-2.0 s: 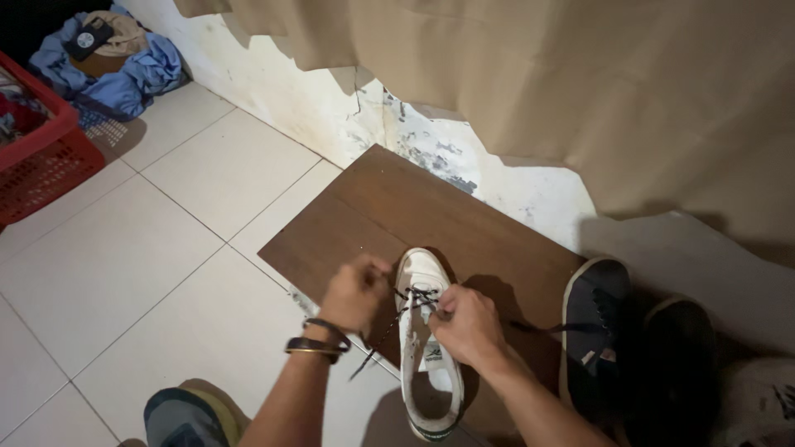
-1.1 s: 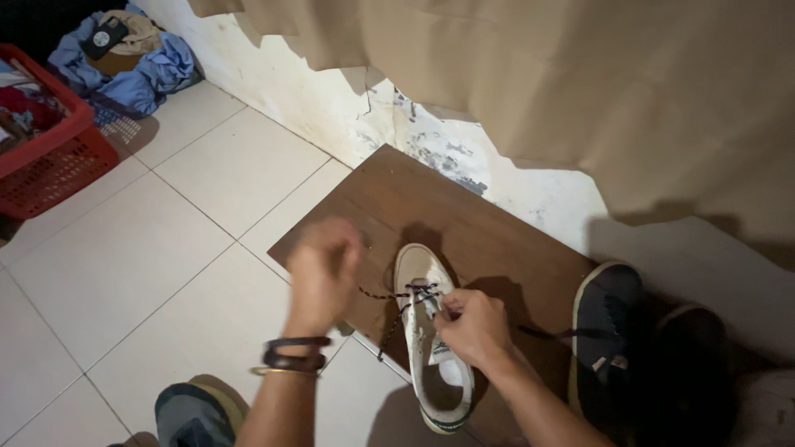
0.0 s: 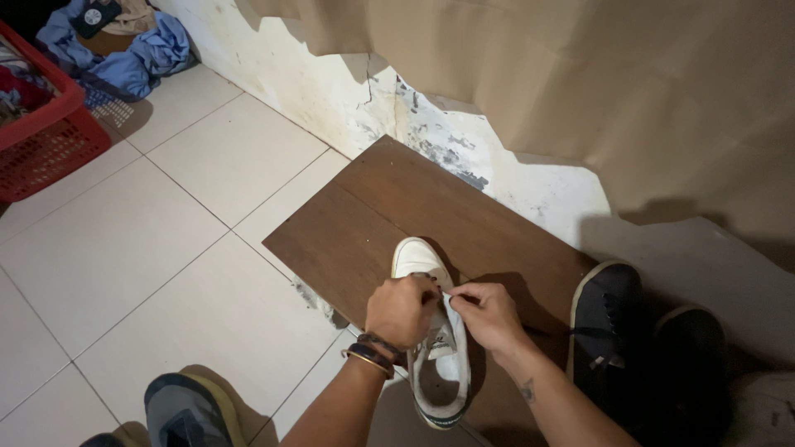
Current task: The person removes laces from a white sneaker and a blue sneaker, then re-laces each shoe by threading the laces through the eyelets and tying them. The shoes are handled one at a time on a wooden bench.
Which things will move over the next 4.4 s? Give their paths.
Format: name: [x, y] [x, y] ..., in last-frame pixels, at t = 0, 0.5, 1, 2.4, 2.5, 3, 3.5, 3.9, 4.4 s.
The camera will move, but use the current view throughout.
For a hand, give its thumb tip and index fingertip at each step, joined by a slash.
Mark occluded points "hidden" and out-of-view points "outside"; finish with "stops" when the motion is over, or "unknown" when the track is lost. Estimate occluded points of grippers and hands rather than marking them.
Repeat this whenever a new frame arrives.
black speckled shoelace: [430, 282] [432, 285] [439, 292] [431, 284] [431, 283] [445, 284] [449, 283] [433, 280] [425, 278]
left hand: [433, 302]/[432, 297] [435, 297]/[433, 296] [436, 300]/[432, 296] [430, 312]/[419, 259] [433, 309]/[402, 251] [423, 302]/[390, 272] [427, 300]/[398, 275] [414, 298]/[409, 294] [409, 293]/[409, 290]
right hand: [453, 301]/[447, 296] [452, 303]/[448, 294] [445, 303]/[448, 291] [487, 269]/[479, 272] [495, 268]/[486, 271] [589, 250]/[575, 246] [642, 224]/[633, 216] [453, 278]/[445, 268] [425, 293]/[424, 286]

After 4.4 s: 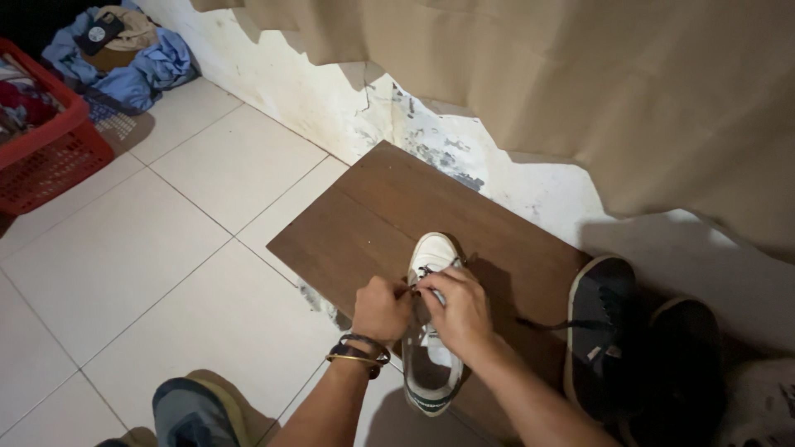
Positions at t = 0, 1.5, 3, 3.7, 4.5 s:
left hand: [408, 292]/[408, 289] [409, 289]/[409, 293] [350, 289]/[339, 299] [410, 282]/[403, 271] [363, 226]/[374, 220]
right hand: [424, 290]/[422, 284] [424, 293]/[429, 286] [449, 295]/[446, 279] [446, 304]/[447, 290] [447, 303]/[446, 287]

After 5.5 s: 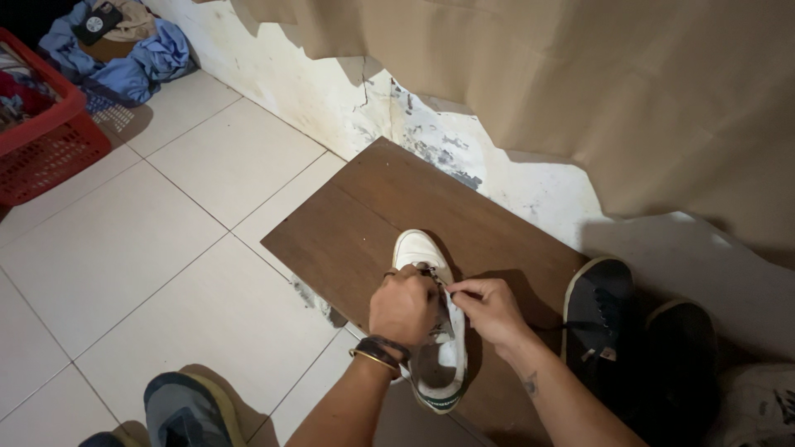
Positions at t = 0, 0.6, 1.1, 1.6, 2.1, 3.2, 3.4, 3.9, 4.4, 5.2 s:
left hand: [433, 295]/[432, 293] [440, 296]/[436, 286] [427, 305]/[401, 252] [422, 306]/[400, 258] [425, 304]/[403, 302] [401, 306]/[407, 310] [402, 307]/[407, 310] [402, 299]/[403, 308] [358, 263]/[369, 266] [377, 292]/[372, 295]
right hand: [454, 296]/[445, 292] [450, 289]/[445, 290] [511, 254]/[501, 254] [591, 227]/[581, 227] [479, 251]/[484, 240] [423, 304]/[424, 293] [422, 305]/[422, 295] [420, 309]/[424, 291] [437, 307]/[449, 276] [436, 306]/[442, 288]

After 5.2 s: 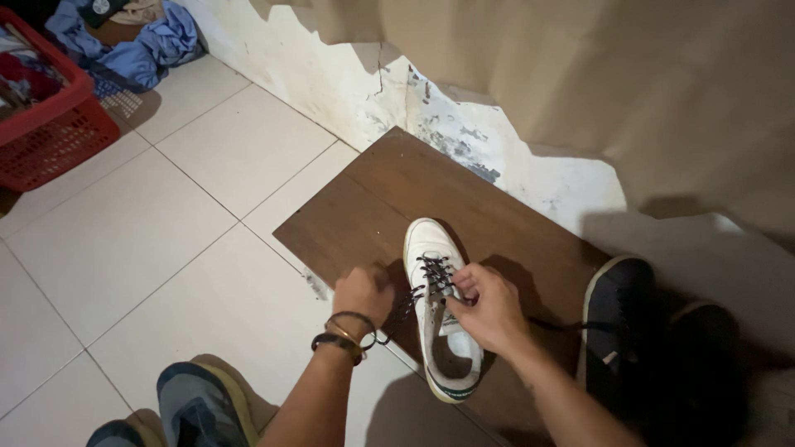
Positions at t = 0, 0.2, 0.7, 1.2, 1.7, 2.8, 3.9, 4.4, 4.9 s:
left hand: [388, 284]/[383, 287] [415, 283]/[414, 273] [386, 238]/[401, 239] [411, 248]/[417, 242] [444, 294]/[445, 290] [448, 298]/[444, 291] [426, 296]/[420, 248] [436, 298]/[414, 265] [419, 293]/[415, 286]
right hand: [450, 300]/[456, 282] [452, 300]/[455, 284] [451, 299]/[454, 284] [458, 307]/[459, 295] [467, 297]/[458, 296] [464, 294]/[459, 293] [535, 248]/[523, 251] [538, 239]/[531, 243] [446, 291]/[439, 279]

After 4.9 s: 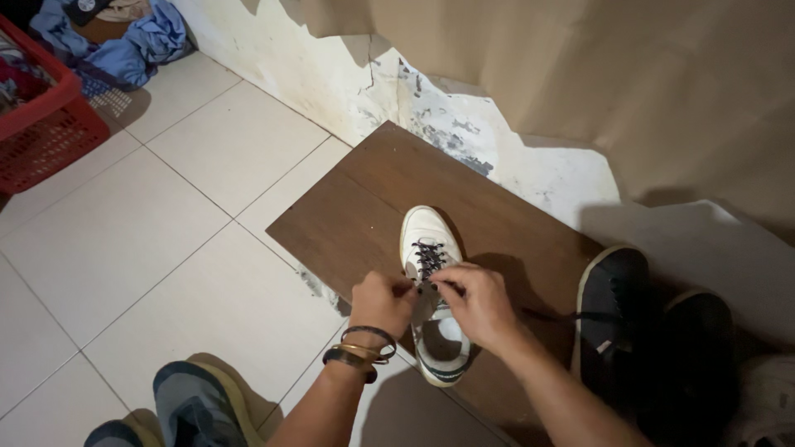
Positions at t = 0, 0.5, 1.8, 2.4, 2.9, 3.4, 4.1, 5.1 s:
left hand: [414, 288]/[411, 281] [412, 290]/[413, 292] [412, 290]/[413, 292] stops
right hand: [442, 287]/[434, 275] [432, 294]/[426, 283] [431, 295]/[429, 286] [434, 301]/[424, 290] [436, 297]/[429, 288] [433, 298]/[424, 288] [433, 311]/[425, 286] [441, 298]/[433, 285]

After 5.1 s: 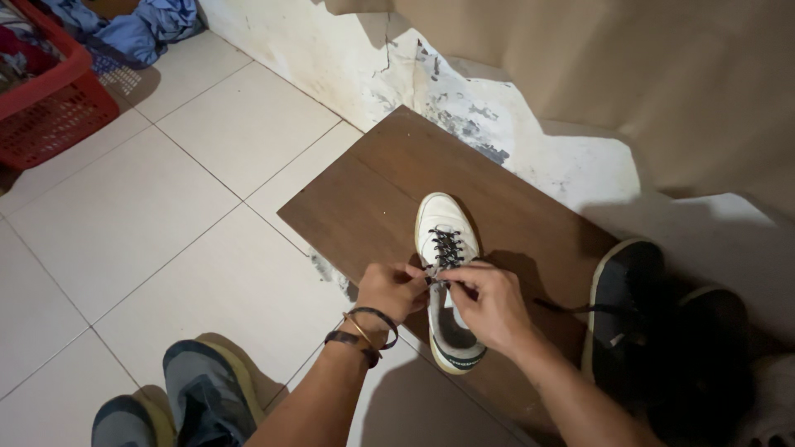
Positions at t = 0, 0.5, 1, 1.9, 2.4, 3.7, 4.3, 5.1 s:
left hand: [426, 278]/[426, 285] [427, 278]/[427, 284] [423, 278]/[425, 283] [419, 279]/[424, 281] [420, 280]/[425, 282] [428, 291]/[422, 289] [424, 292]/[427, 291] [435, 314]/[442, 299]
right hand: [453, 285]/[444, 272] [447, 290]/[443, 278] [441, 287]/[439, 276] [446, 289]/[447, 278] [446, 296]/[445, 287] [443, 296]/[443, 283] [442, 296]/[442, 284] [460, 288]/[462, 280]

